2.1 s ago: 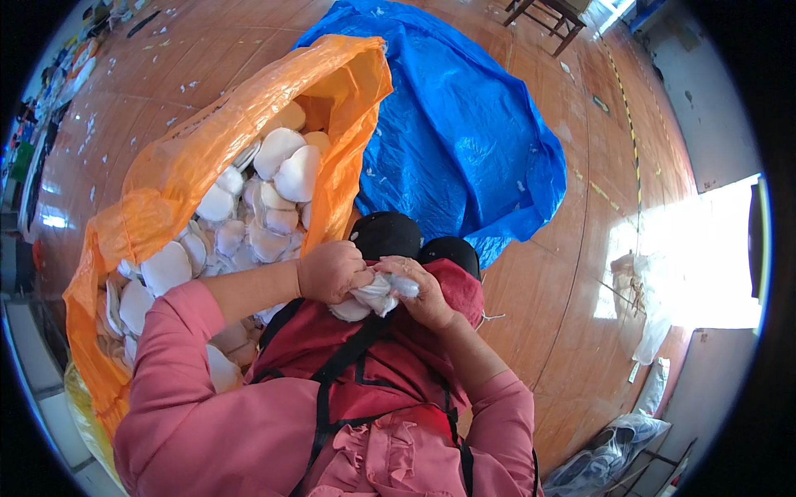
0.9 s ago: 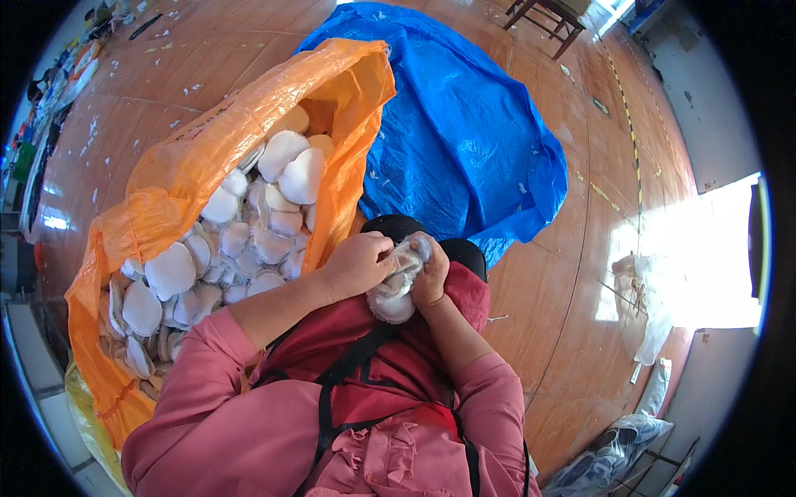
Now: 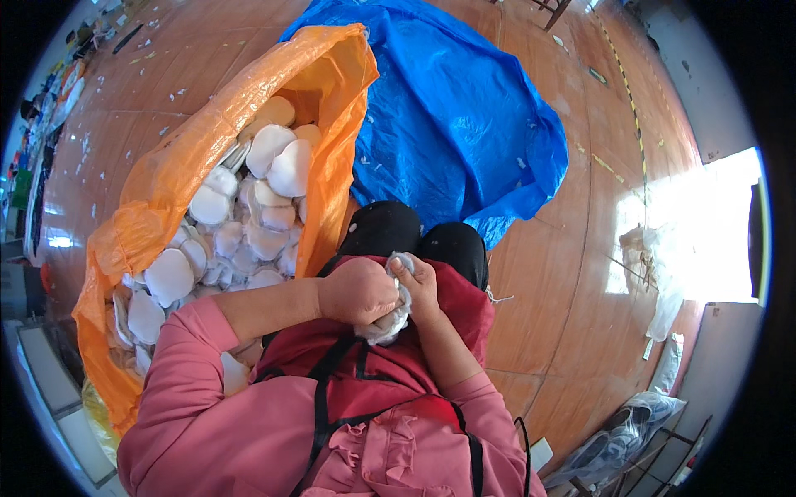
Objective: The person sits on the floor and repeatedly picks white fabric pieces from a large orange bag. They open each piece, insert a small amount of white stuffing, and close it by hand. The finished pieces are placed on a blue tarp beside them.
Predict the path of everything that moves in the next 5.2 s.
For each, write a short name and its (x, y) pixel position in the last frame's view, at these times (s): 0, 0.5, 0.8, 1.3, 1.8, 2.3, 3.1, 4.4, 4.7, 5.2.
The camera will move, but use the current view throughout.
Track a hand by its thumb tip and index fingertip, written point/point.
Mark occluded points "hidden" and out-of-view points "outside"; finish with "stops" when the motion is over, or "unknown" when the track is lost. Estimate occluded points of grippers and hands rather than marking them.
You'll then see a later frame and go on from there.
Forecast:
white fabric plush piece: (393, 313) (401, 315) (397, 311) (406, 308) (407, 294) (389, 285) (383, 286) (370, 317) (372, 320) (369, 329)
left hand: (393, 310)/(375, 304) (397, 326)/(386, 314) (393, 326)/(390, 291) (402, 315)/(411, 291) (398, 289)/(392, 283) (382, 273)/(375, 270) (370, 287)/(365, 281) (364, 310)/(372, 290) (367, 312)/(368, 298) (364, 322)/(362, 309)
right hand: (391, 260)/(387, 272) (414, 278)/(402, 284) (424, 275)/(406, 279) (445, 270)/(420, 275) (439, 257)/(414, 259) (417, 263)/(406, 257) (398, 283)/(394, 255) (373, 308)/(392, 293) (373, 309)/(392, 295) (382, 331)/(377, 298)

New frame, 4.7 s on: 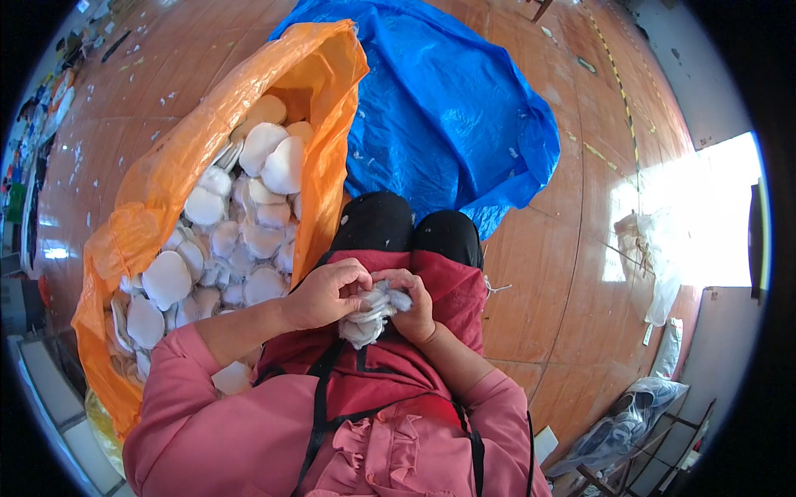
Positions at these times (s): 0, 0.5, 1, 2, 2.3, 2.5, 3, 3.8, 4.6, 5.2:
white fabric plush piece: (372, 312) (370, 321) (368, 321) (373, 321) (375, 319) (381, 319) (383, 316) (362, 310) (342, 328) (350, 324)
left hand: (367, 304)/(367, 290) (364, 314)/(362, 301) (365, 314)/(360, 303) (368, 317)/(357, 306) (370, 314)/(359, 308) (374, 323)/(364, 314) (373, 323)/(366, 311) (349, 316)/(347, 312) (356, 318)/(343, 291) (354, 289)/(349, 284)
right hand: (373, 301)/(391, 286) (383, 323)/(376, 290) (382, 324)/(373, 292) (375, 301)/(367, 289) (374, 285)/(369, 284) (380, 282)/(375, 285) (388, 278)/(380, 280) (375, 314)/(375, 289) (352, 320)/(354, 305) (362, 313)/(364, 299)

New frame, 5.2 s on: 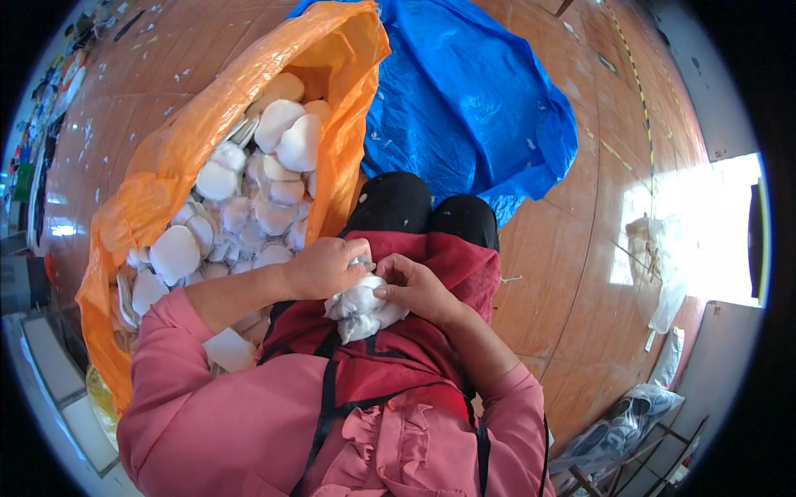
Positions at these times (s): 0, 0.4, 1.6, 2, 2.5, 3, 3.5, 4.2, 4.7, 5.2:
white fabric plush piece: (362, 304) (356, 291) (355, 303) (352, 305) (347, 308) (348, 313) (347, 317) (355, 326) (363, 330) (370, 314)
left hand: (368, 268)/(363, 263) (370, 249)/(363, 243) (372, 265)/(350, 260) (367, 280)/(352, 285) (365, 291)/(355, 297) (365, 284)/(360, 296) (353, 295)/(341, 307) (346, 295)/(332, 315) (341, 297)/(334, 318) (367, 259)/(348, 278)
right hand: (375, 294)/(377, 280) (369, 283)/(383, 277) (376, 313)/(383, 310) (371, 302)/(377, 294) (370, 315)/(376, 293) (371, 315)/(386, 309) (371, 307)/(369, 295) (370, 323)/(383, 315) (384, 335)/(400, 329) (376, 313)/(384, 288)

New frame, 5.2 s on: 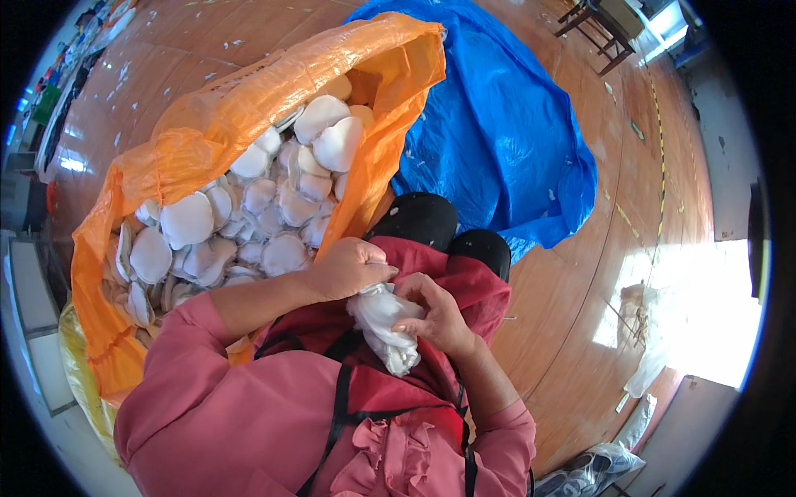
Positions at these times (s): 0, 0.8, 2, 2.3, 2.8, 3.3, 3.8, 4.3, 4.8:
white fabric plush piece: (384, 323) (383, 315) (386, 338) (382, 337) (383, 335) (379, 338) (386, 335) (392, 333) (398, 324)
left hand: (392, 270)/(370, 285) (398, 255)/(376, 270) (370, 334)/(346, 313) (363, 331)/(333, 316) (358, 325)/(393, 305) (352, 316)/(378, 317) (348, 338)/(377, 325) (360, 347)/(389, 318) (359, 327)/(388, 322)
right hand: (391, 323)/(402, 301) (375, 307)/(396, 282) (393, 315)/(402, 318) (396, 330)/(405, 332) (395, 312)/(402, 318) (393, 306)/(391, 305) (416, 339)/(408, 310) (410, 305)/(416, 310) (419, 306)/(426, 309)

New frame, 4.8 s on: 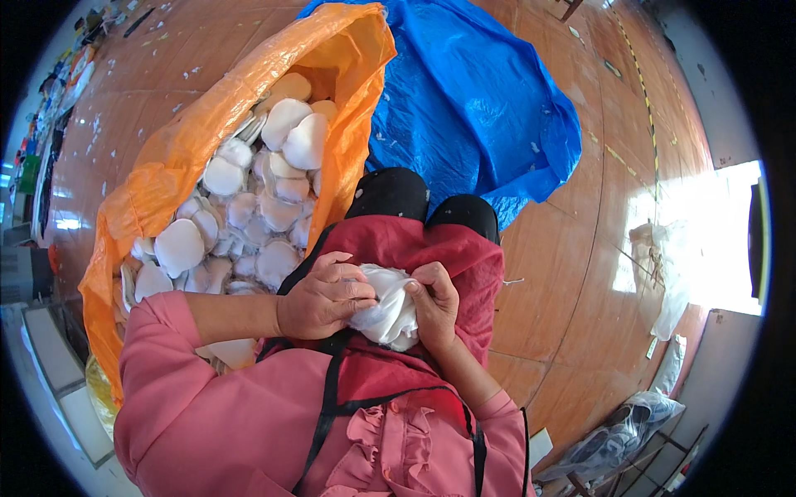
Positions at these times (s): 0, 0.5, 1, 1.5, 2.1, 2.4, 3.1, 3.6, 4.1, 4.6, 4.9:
white fabric plush piece: (386, 307) (385, 310) (385, 308) (378, 311) (378, 315) (372, 318) (378, 326) (383, 314) (366, 288) (369, 292) (383, 290)
left hand: (348, 316)/(373, 306) (352, 321)/(374, 293) (349, 317)/(363, 295) (342, 326)/(354, 297) (344, 339)/(349, 308) (337, 344)/(362, 311) (344, 339)/(363, 317) (360, 318)/(373, 286) (356, 294)/(352, 260) (367, 305)/(375, 248) (372, 311)/(385, 252)
right hand: (405, 284)/(413, 286) (398, 300)/(398, 298) (398, 287)/(399, 289) (393, 289)/(392, 289) (391, 290)/(387, 288) (386, 290)/(383, 289) (383, 293)/(380, 289) (388, 294)/(391, 304) (384, 291)/(385, 244) (381, 292)/(378, 256) (400, 295)/(396, 271)

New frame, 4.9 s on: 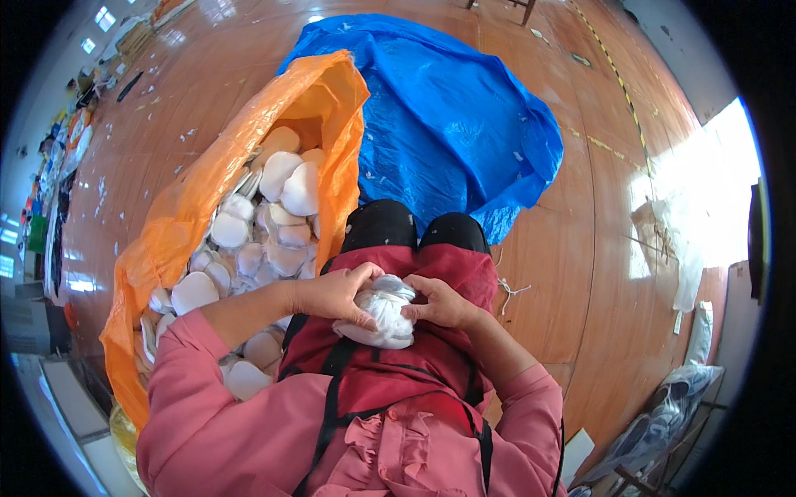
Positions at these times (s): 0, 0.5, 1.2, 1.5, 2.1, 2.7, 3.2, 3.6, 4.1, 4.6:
white fabric plush piece: (383, 312) (394, 316) (396, 321) (398, 325) (405, 326) (402, 329) (414, 311) (396, 293) (396, 282) (373, 282)
left hand: (374, 331)/(380, 278) (392, 331)/(402, 294) (399, 330)/(403, 299) (398, 332)/(401, 305) (393, 333)/(399, 313) (382, 351)/(397, 317) (387, 319)/(401, 310) (378, 311)/(386, 301) (385, 304)/(384, 281) (376, 286)/(360, 266)
right hand: (399, 315)/(394, 294) (415, 312)/(405, 296) (411, 295)/(406, 299) (410, 287)/(404, 297) (406, 284)/(397, 297) (423, 301)/(410, 305) (448, 288)/(420, 293) (440, 253)/(406, 271) (436, 252)/(402, 248) (385, 276)/(383, 243)

